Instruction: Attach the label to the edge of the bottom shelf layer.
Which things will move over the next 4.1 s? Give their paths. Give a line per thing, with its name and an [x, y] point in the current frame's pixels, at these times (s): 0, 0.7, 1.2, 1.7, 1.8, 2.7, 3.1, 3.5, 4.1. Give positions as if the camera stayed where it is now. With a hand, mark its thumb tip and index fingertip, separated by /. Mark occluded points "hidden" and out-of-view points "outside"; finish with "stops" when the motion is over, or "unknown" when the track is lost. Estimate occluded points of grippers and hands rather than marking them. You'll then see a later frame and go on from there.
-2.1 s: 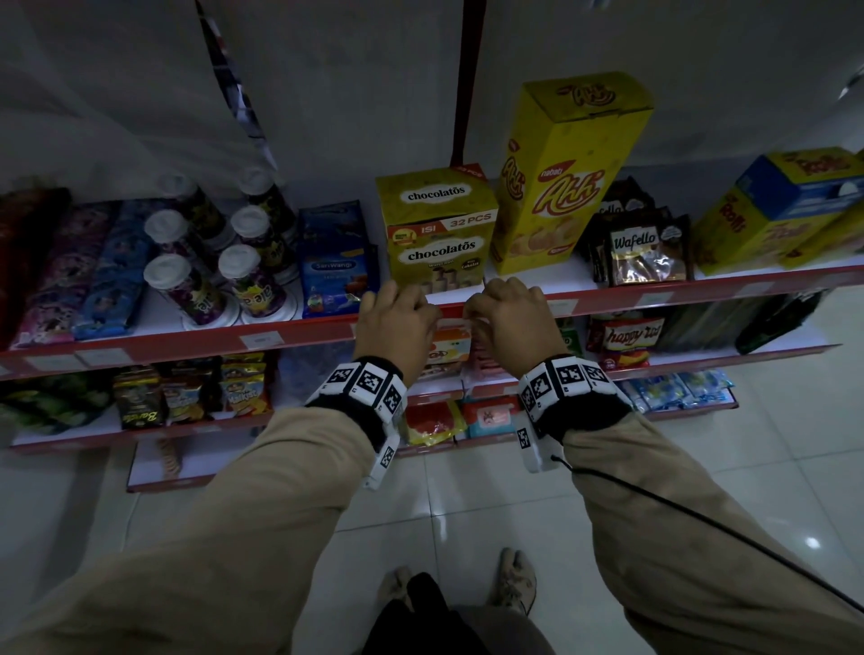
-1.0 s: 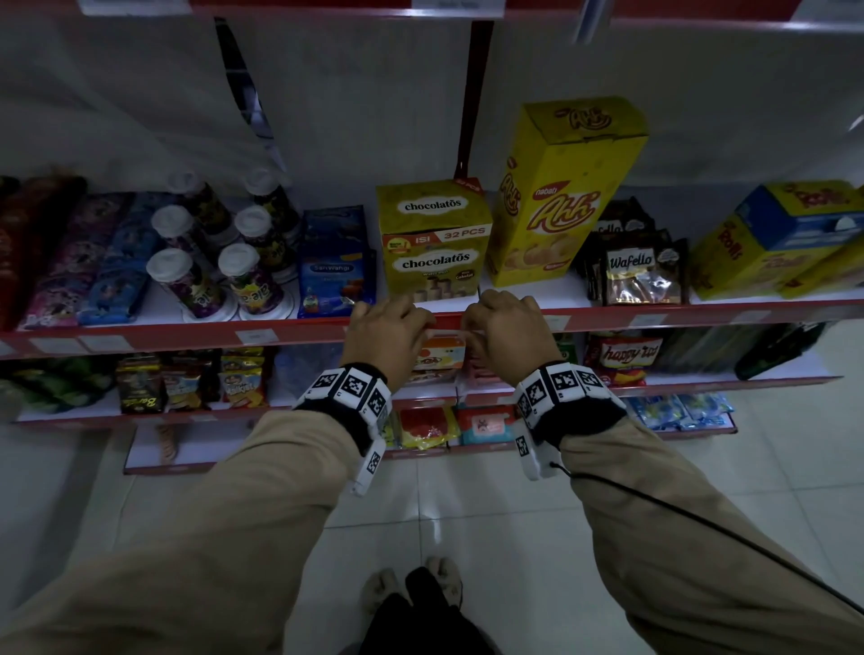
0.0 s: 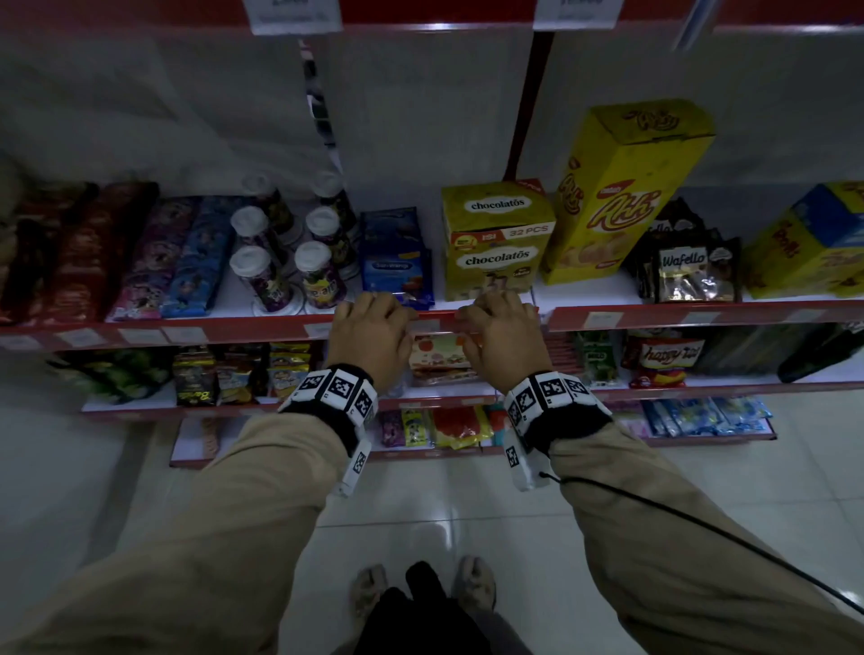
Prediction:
small white price label: [427, 325] [405, 329] [403, 326] [404, 315] [404, 317] [405, 327] [404, 329] [405, 330] [399, 327]
left hand: [407, 336]/[409, 315] [387, 351]/[394, 312] [379, 343]/[386, 321] [387, 317]/[381, 311] [384, 315]/[379, 312] [376, 335]/[383, 320] [372, 341]/[380, 324] [371, 342]/[380, 322] [354, 351]/[368, 325]
right hand: [472, 336]/[466, 318] [427, 353]/[429, 327] [423, 322]/[423, 314] [407, 321]/[408, 305] [406, 319]/[407, 307] [427, 333]/[424, 323] [427, 329]/[427, 323] [430, 332]/[425, 323] [428, 336]/[420, 320]

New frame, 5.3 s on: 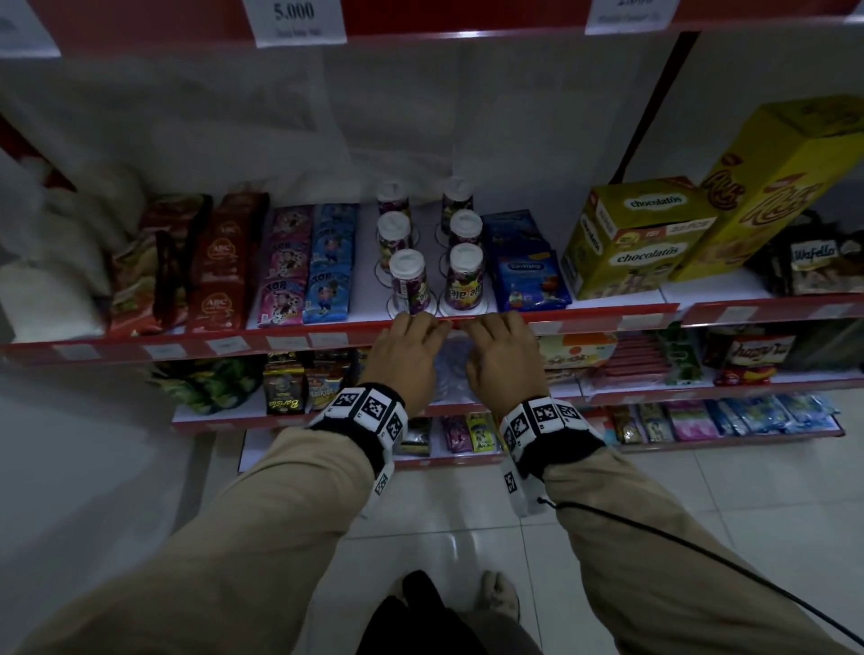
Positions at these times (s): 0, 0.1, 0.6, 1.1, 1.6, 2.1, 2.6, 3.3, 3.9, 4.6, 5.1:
small white price label: hidden hidden [462, 315] [462, 321] [452, 316] [443, 330] stops
left hand: [431, 362]/[443, 323] [430, 365]/[443, 327] [435, 343]/[434, 323] [440, 330]/[437, 324] [424, 335]/[424, 327] [423, 345]/[425, 324] [416, 343]/[423, 328] [401, 352]/[418, 326] [329, 374]/[343, 332] [285, 372]/[308, 326] [289, 375]/[305, 326]
right hand: [476, 359]/[473, 339] [474, 358]/[474, 339] [479, 320]/[477, 307] [457, 331]/[465, 318] [468, 316]/[463, 313] [463, 333]/[455, 320] [466, 331]/[462, 324] [469, 338]/[463, 324] [411, 357]/[401, 326] [344, 369]/[342, 336] [340, 363]/[346, 337]

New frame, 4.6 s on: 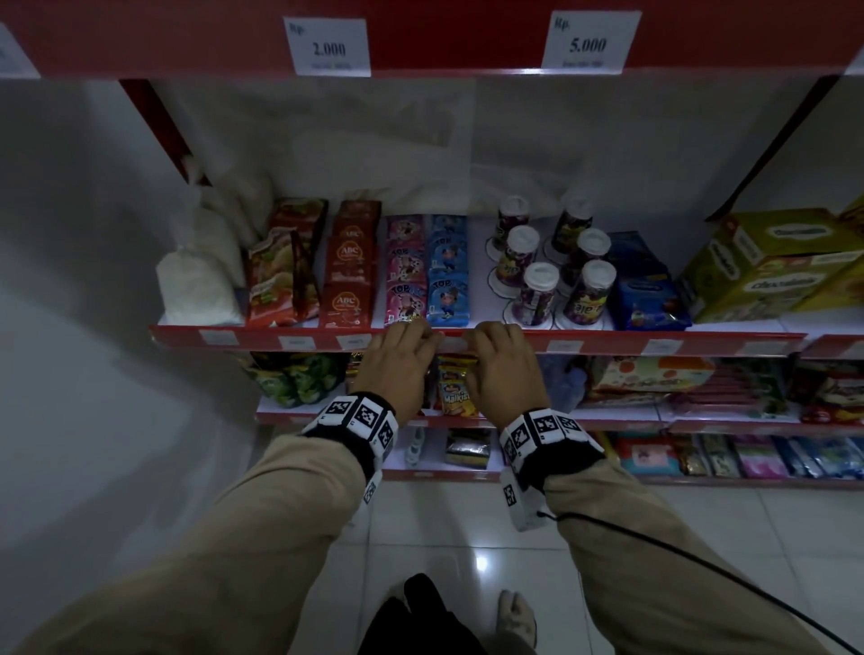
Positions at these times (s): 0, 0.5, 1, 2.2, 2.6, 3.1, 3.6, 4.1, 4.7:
left hand: [414, 372]/[437, 329] [417, 374]/[433, 329] [419, 371]/[438, 333] [431, 342]/[429, 336] [432, 346]/[433, 333] [435, 349]/[440, 325] [433, 351]/[436, 333] [428, 349]/[436, 332] [410, 369]/[433, 336]
right hand: [472, 373]/[468, 341] [467, 367]/[470, 343] [463, 368]/[466, 340] [453, 343]/[452, 333] [476, 333]/[471, 329] [476, 341]/[467, 333] [475, 346]/[474, 341] [480, 353]/[477, 340] [484, 363]/[472, 338]

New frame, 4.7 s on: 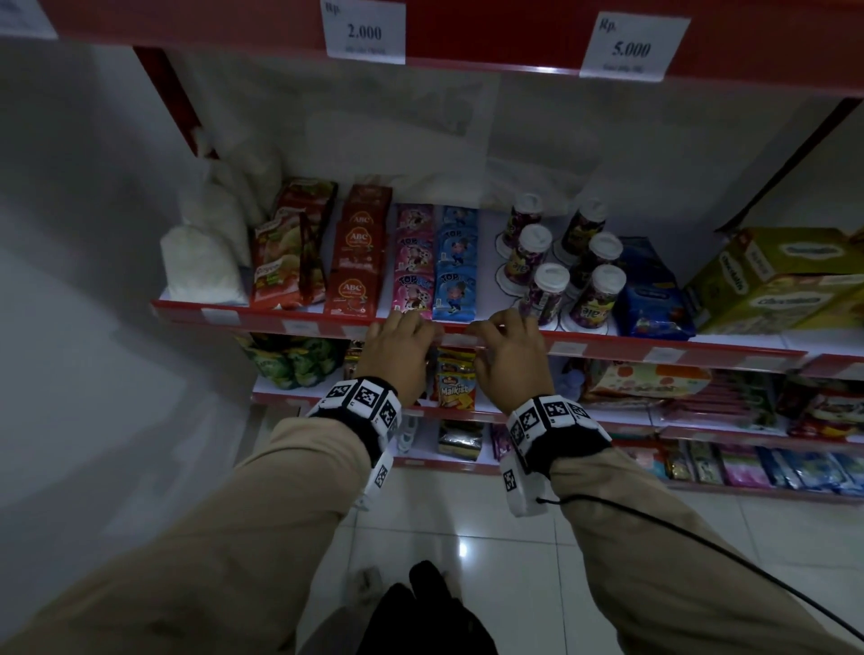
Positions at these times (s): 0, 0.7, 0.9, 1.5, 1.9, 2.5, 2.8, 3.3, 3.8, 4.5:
small white price label: hidden [412, 337] [412, 337] [406, 317] [406, 314] [409, 321] [410, 334] stops
left hand: [414, 362]/[439, 330] [369, 367]/[398, 323] [367, 370]/[396, 327] [379, 347]/[392, 312] [387, 319]/[387, 312] [386, 327]/[396, 308] [390, 332]/[395, 322] [384, 331]/[394, 322] [388, 333]/[394, 324] [387, 337]/[390, 332]
right hand: [488, 361]/[477, 334] [430, 360]/[426, 336] [422, 364]/[420, 341] [422, 321]/[420, 315] [406, 324]/[414, 306] [424, 322]/[418, 314] [425, 341]/[424, 325] [431, 347]/[431, 332] [435, 340]/[422, 328] [443, 356]/[438, 342]

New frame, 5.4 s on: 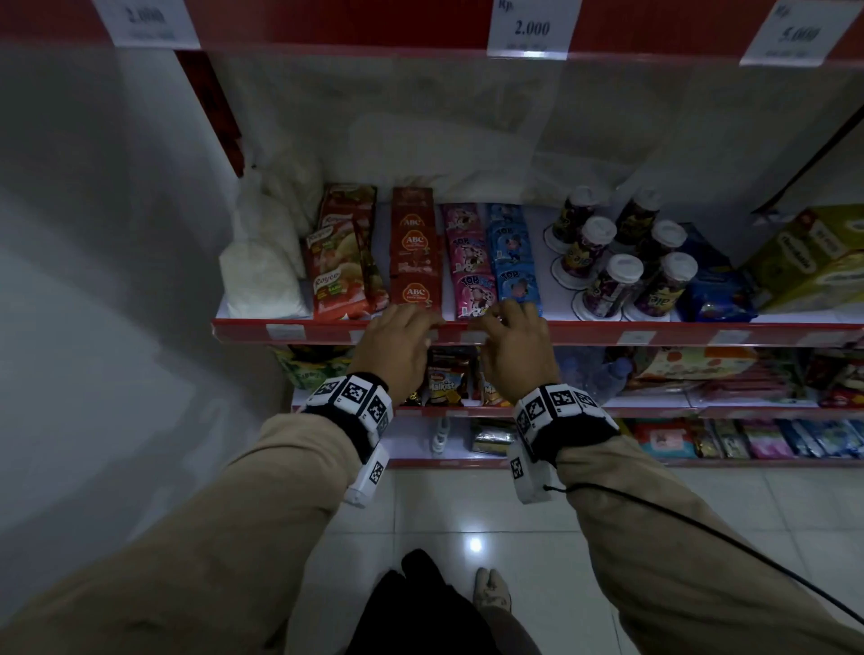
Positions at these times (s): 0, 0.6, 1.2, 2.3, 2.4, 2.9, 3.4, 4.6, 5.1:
left hand: [422, 342]/[435, 318] [386, 362]/[399, 330] [388, 342]/[392, 319] [395, 340]/[390, 336] [393, 344]/[389, 338] [397, 346]/[391, 334] [401, 343]/[400, 320] [388, 355]/[389, 328] [332, 361]/[340, 330]
right hand: [492, 352]/[479, 330] [451, 362]/[441, 339] [433, 333]/[429, 327] [422, 334]/[417, 310] [427, 331]/[419, 316] [430, 329]/[426, 323] [443, 334]/[434, 323] [438, 345]/[436, 331] [401, 354]/[391, 331]

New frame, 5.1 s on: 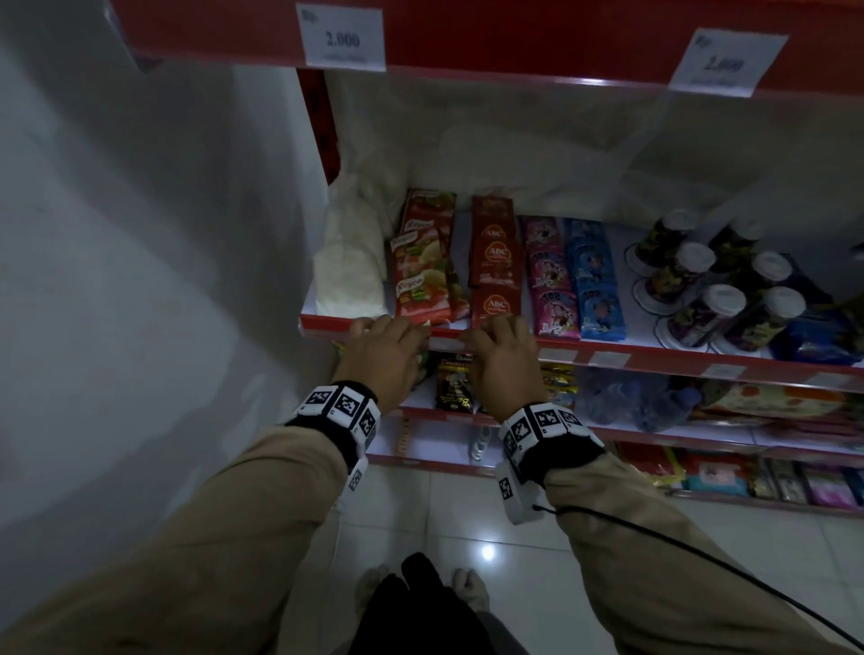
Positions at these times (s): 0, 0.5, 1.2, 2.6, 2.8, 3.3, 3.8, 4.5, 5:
small white price label: [447, 343] [447, 343] [454, 318] [433, 342] [437, 342] [433, 344] [432, 344] hidden hidden
left hand: [412, 366]/[422, 336] [399, 370]/[425, 338] [422, 334]/[423, 324] [414, 349]/[414, 334] [410, 342]/[411, 337] [408, 341]/[407, 337] [396, 348]/[405, 339] [334, 353]/[346, 328] [333, 364]/[345, 342]
right hand: [481, 366]/[471, 342] [460, 368]/[454, 343] [452, 327]/[457, 309] [447, 341]/[446, 332] [448, 347]/[449, 335] [453, 349]/[451, 341] [449, 349]/[451, 337] [383, 346]/[379, 334] [377, 353]/[377, 337]

